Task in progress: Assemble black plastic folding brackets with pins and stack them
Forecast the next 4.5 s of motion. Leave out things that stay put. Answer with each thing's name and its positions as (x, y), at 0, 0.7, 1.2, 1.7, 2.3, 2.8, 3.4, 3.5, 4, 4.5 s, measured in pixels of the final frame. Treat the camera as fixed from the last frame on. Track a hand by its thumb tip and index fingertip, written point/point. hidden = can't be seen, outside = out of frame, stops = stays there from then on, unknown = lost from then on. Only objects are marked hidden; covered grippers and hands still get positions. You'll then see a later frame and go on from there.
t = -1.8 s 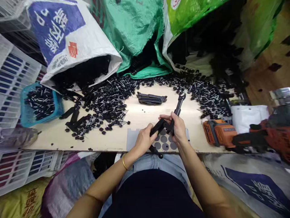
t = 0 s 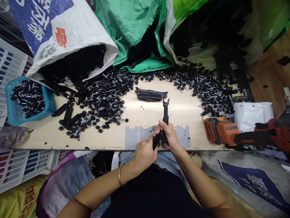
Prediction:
black folding bracket with forked end: (162, 133) (167, 131) (168, 129) (163, 124) (163, 121) (161, 120) (158, 120) stops
black-headed metal pin: hidden hidden hidden hidden hidden (179, 87) (172, 108) (174, 110) (169, 117) (164, 119)
black-headed metal pin: hidden hidden hidden hidden hidden hidden (133, 113) (136, 113) (139, 120) (139, 120)
left hand: (155, 145)/(154, 139) (158, 141)/(157, 137) (160, 138)/(157, 134) (155, 128)/(156, 122) (159, 124)/(160, 117) (148, 120)/(156, 115) (135, 114)/(132, 108) (138, 115)/(136, 110) (140, 122)/(141, 119) (140, 122)/(140, 120)
right hand: (160, 120)/(160, 130) (168, 116)/(165, 126) (170, 113)/(169, 124) (170, 122)/(170, 131) (162, 124)/(160, 116) (177, 90)/(177, 86) (171, 112)/(172, 104) (169, 115)/(173, 107) (166, 118)/(170, 114) (166, 123)/(163, 117)

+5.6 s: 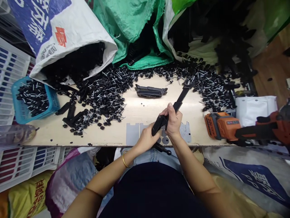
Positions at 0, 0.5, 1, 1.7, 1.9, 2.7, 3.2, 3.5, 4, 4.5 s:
black folding bracket with forked end: (164, 120) (162, 124) (161, 124) (164, 120) (165, 120) (150, 120) (151, 159) (149, 146) (162, 128) (159, 99)
left hand: (160, 131)/(160, 129) (157, 117)/(161, 126) (158, 121)/(162, 123) (167, 143)/(160, 114) (166, 153)/(165, 119) (143, 124)/(144, 118) (148, 169)/(155, 155) (148, 155)/(149, 152) (163, 128)/(160, 112) (165, 104)/(166, 91)
right hand: (170, 103)/(166, 114) (166, 109)/(162, 119) (166, 108)/(161, 118) (173, 107)/(168, 115) (176, 107)/(169, 116) (164, 121)/(170, 112) (156, 165)/(164, 163) (150, 149)/(157, 159) (172, 108)/(155, 106) (140, 49)/(141, 54)

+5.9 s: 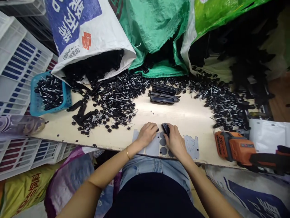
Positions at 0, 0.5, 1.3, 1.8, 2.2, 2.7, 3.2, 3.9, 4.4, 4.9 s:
black plastic channel bar: (166, 130) (166, 131) (168, 131) (168, 132) (169, 132) (170, 129) (170, 129) (166, 131) (166, 135) (164, 137)
short black ball-tipped link: (156, 130) (156, 130) (160, 128) (163, 129) (163, 129) (159, 124) (159, 122) (162, 141) (164, 159) (164, 161)
left hand: (155, 131)/(158, 131) (159, 130)/(160, 124) (162, 129)/(164, 124) (163, 125)/(166, 120) (165, 126)/(168, 121) (161, 121)/(164, 116) (160, 121)/(163, 115) (160, 131)/(166, 124) (170, 138)/(169, 135) (167, 138)/(167, 135)
right hand: (166, 134)/(167, 125) (166, 135)/(165, 125) (167, 134)/(166, 123) (167, 135)/(167, 122) (167, 135)/(167, 122) (198, 66)/(205, 59) unknown

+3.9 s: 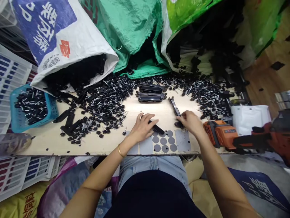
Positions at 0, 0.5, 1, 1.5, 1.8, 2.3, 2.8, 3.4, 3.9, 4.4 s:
black plastic channel bar: (157, 128) (157, 132) (155, 133) (157, 140) (159, 142) (156, 126) (152, 124) (151, 124) (155, 125) (153, 124)
short black ball-tipped link: (155, 138) (158, 155) (158, 157) (158, 167) (159, 168) (145, 140) (143, 133) (142, 133) (145, 137) (145, 135)
black forked bracket arm: (176, 111) (177, 112) (172, 112) (170, 121) (171, 122) (175, 124) (175, 123) (177, 123) (179, 123) (179, 124)
black-headed metal pin: hidden hidden hidden hidden hidden hidden (183, 95) (162, 119) (163, 121) (165, 123)
black-headed metal pin: hidden hidden hidden hidden hidden hidden (125, 114) (135, 123) (138, 124) (141, 124)
left hand: (151, 129)/(156, 121) (160, 133)/(160, 131) (158, 135)/(158, 131) (157, 144)/(158, 137) (157, 148)/(158, 141) (155, 129)/(158, 124) (126, 119)/(127, 114) (133, 124)/(136, 121) (137, 126)/(141, 126) (141, 125)/(140, 126)
right hand: (179, 115)/(183, 115) (170, 117)/(170, 121) (165, 117)/(162, 123) (163, 123)/(160, 131) (163, 126)/(163, 133) (179, 121)/(181, 127) (182, 96)/(181, 95) (163, 121)/(160, 118) (163, 123)/(159, 118) (165, 125)/(161, 120)

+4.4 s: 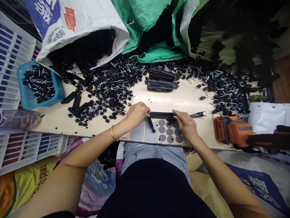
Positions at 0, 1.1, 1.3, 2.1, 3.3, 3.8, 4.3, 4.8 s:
black plastic channel bar: (161, 114) (164, 115) (164, 115) (164, 113) (158, 137) (159, 134) (161, 135) (164, 141)
short black ball-tipped link: (151, 124) (153, 117) (150, 118) (150, 125) (159, 160) (161, 156) (165, 153) (159, 161)
black forked bracket arm: (189, 116) (189, 121) (189, 122) (186, 116) (180, 111) (180, 107) (188, 112) (178, 114)
left hand: (149, 113)/(148, 114) (155, 123)/(143, 110) (155, 126)/(147, 110) (158, 116)/(162, 111) (163, 123)/(167, 138) (165, 123)/(169, 119) (175, 135)/(174, 123) (173, 145)/(172, 135)
right hand: (175, 116)/(171, 110) (158, 118)/(148, 111) (159, 117)/(148, 111) (184, 129)/(181, 127) (175, 116)/(168, 123) (175, 113)/(168, 120) (182, 116)/(172, 123) (173, 122)/(170, 134)

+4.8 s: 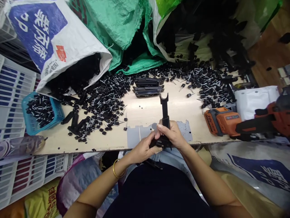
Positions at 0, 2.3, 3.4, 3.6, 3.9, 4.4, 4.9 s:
black plastic channel bar: (156, 143) (151, 124) (148, 102) stops
black forked bracket arm: (165, 115) (155, 111) hidden hidden hidden hidden hidden
short black ball-tipped link: hidden hidden hidden hidden (116, 112) (149, 121) (140, 125)
left hand: (162, 145)/(162, 136) (154, 122)/(150, 108) (91, 89)/(85, 90) (87, 95)/(81, 95) (122, 111)/(121, 107) (147, 124)/(149, 118) (137, 129)/(137, 123)

